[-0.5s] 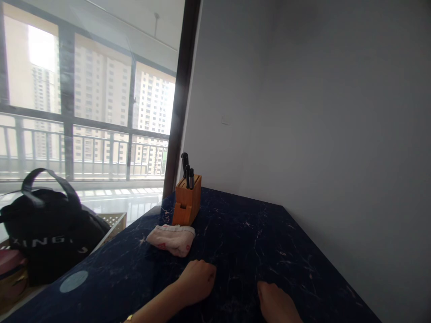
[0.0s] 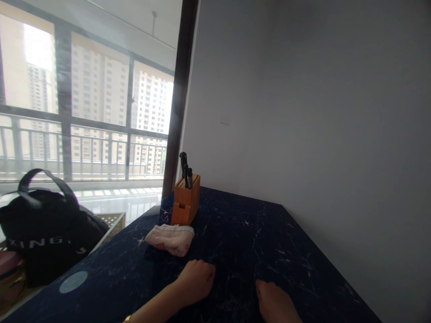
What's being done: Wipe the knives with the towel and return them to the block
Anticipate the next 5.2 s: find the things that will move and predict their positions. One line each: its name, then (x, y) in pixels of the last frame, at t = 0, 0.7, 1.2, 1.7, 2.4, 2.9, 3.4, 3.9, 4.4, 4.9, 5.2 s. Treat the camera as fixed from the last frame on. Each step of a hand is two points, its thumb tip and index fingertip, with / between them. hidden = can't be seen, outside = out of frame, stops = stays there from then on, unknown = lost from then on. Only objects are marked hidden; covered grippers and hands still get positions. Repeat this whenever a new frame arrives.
wooden knife block: (186, 200) (186, 200) (195, 203) (203, 206) (254, 216) stops
pink and white towel: (170, 240) (170, 240) (199, 255) (230, 270) (251, 264) (253, 262) (253, 262) (253, 262) (253, 262) (239, 251) (240, 245)
black-handled cleaver: (184, 169) (184, 169) (193, 171) (201, 173) (252, 184) (253, 184) (252, 185) (244, 123) (203, 232) (197, 232) (203, 235)
left hand: (209, 275)/(211, 283) (183, 218)/(181, 206) unknown
right hand: (266, 290)/(257, 297) (198, 248)/(203, 249) (214, 266)/(219, 265) (247, 281)/(252, 284) (267, 270)/(270, 275) (276, 236)/(276, 225) (256, 170)/(257, 174) (240, 79)/(240, 77) (210, 263)/(197, 255) (248, 255)/(236, 243) (246, 251)/(237, 237)

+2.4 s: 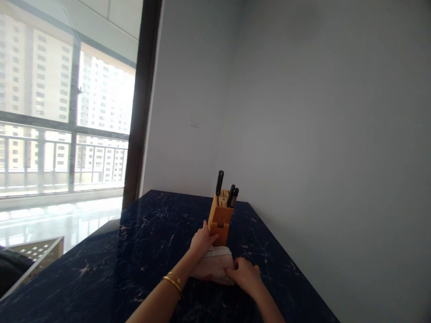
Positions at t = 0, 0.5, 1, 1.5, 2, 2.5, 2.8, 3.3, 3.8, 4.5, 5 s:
pink and white towel: (215, 266) (212, 265) (212, 265) (212, 265) (212, 265) (204, 255) (206, 249) (221, 253) (222, 255) (230, 261) (221, 264)
black-handled cleaver: (219, 188) (219, 187) (218, 188) (195, 135) (165, 244) (160, 245) (166, 247) (167, 268) (175, 275) (181, 287) (179, 289)
left hand: (217, 233)/(208, 221) (189, 258)/(182, 285) (190, 271)/(184, 288) (190, 249)/(188, 284) (170, 240)/(178, 245) (158, 257)/(166, 252) (155, 264)/(165, 261) (155, 284)/(161, 290) (165, 288)/(170, 300) (175, 299)/(177, 310) (175, 300)/(177, 312)
right hand: (231, 267)/(234, 271) (237, 235)/(238, 224) (220, 174)/(222, 178) (190, 94)/(192, 91) (169, 277)/(154, 272) (214, 257)/(202, 247) (212, 254)/(204, 241) (222, 264)/(210, 244) (232, 254)/(230, 252) (217, 265)/(213, 251) (206, 273)/(201, 259)

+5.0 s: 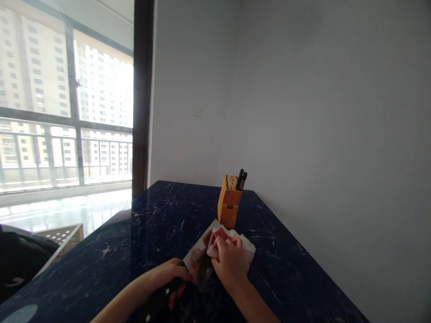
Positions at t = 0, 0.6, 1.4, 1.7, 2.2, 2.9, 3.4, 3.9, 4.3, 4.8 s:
pink and white towel: (232, 244) (231, 244) (220, 247) (224, 247) (225, 247) (219, 250) (215, 249) (215, 251) (219, 253) (231, 249)
black-handled cleaver: (193, 266) (193, 264) (187, 268) (190, 268) (190, 268) (185, 271) (182, 272) (182, 272) (185, 272) (193, 265)
left hand: (191, 275)/(194, 285) (190, 275)/(195, 286) (194, 284)/(197, 283) (194, 286)/(198, 285) (194, 284)/(198, 284) (195, 286)/(198, 286) (195, 286)/(195, 289) (194, 287)/(193, 290) (194, 287)/(196, 286) (196, 285)/(199, 280)
right hand: (217, 253)/(212, 241) (212, 256)/(209, 246) (200, 263)/(193, 261) (209, 259)/(203, 245) (209, 257)/(206, 246) (202, 264)/(196, 259) (195, 266)/(189, 261) (198, 269)/(191, 271) (198, 275)/(195, 274) (216, 253)/(210, 252)

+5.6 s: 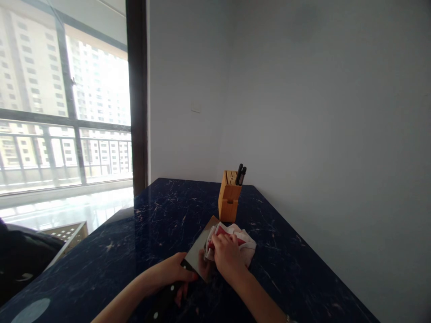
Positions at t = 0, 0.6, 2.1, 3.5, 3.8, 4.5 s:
pink and white towel: (232, 241) (224, 245) (218, 243) (247, 240) (242, 247) (230, 252)
black-handled cleaver: (195, 257) (190, 259) (184, 264) (195, 261) (192, 253) (189, 250)
left hand: (197, 277)/(200, 274) (197, 278)/(199, 273) (194, 280)/(195, 281) (187, 277)/(195, 270) (184, 265)/(186, 260) (183, 262)/(183, 259)
right hand: (218, 246)/(211, 241) (208, 259)/(202, 256) (199, 260)/(194, 261) (232, 244)/(224, 236) (221, 254)/(213, 245) (206, 267)/(198, 259)

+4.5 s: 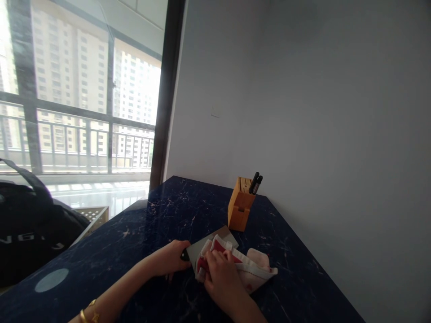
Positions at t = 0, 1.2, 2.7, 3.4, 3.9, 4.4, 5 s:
pink and white towel: (238, 263) (232, 253) (230, 250) (260, 260) (240, 274) (262, 271) (271, 274)
black-handled cleaver: (196, 252) (194, 258) (195, 260) (202, 261) (192, 256) (202, 259) (204, 259)
right hand: (211, 273)/(204, 262) (209, 259)/(202, 248) (210, 262)/(200, 243) (237, 253)/(228, 240) (209, 278)/(199, 268) (229, 262)/(223, 256) (237, 254)/(233, 249)

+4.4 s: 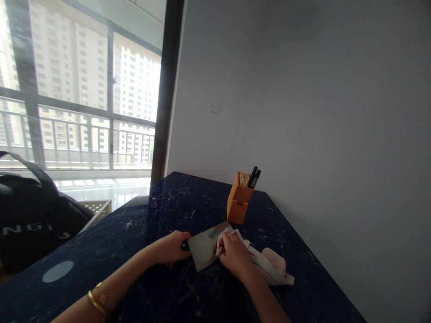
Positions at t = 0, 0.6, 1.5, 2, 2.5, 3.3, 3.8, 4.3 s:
pink and white towel: (259, 259) (267, 262) (237, 251) (245, 246) (261, 254) (239, 267) stops
black-handled cleaver: (201, 248) (203, 248) (192, 246) (199, 248) (202, 249) (193, 244) (198, 242) (199, 241)
left hand: (190, 252)/(191, 251) (190, 253)/(191, 250) (191, 252)/(191, 249) (191, 253)/(191, 247) (192, 253)/(193, 246) (191, 254)/(191, 249) (194, 257)/(198, 222) (193, 256)/(199, 222)
right hand: (227, 251)/(221, 246) (235, 244)/(231, 239) (208, 251)/(199, 240) (218, 241)/(209, 230) (231, 237)/(224, 231) (208, 255)/(197, 247) (202, 255)/(193, 249) (202, 253)/(193, 247)

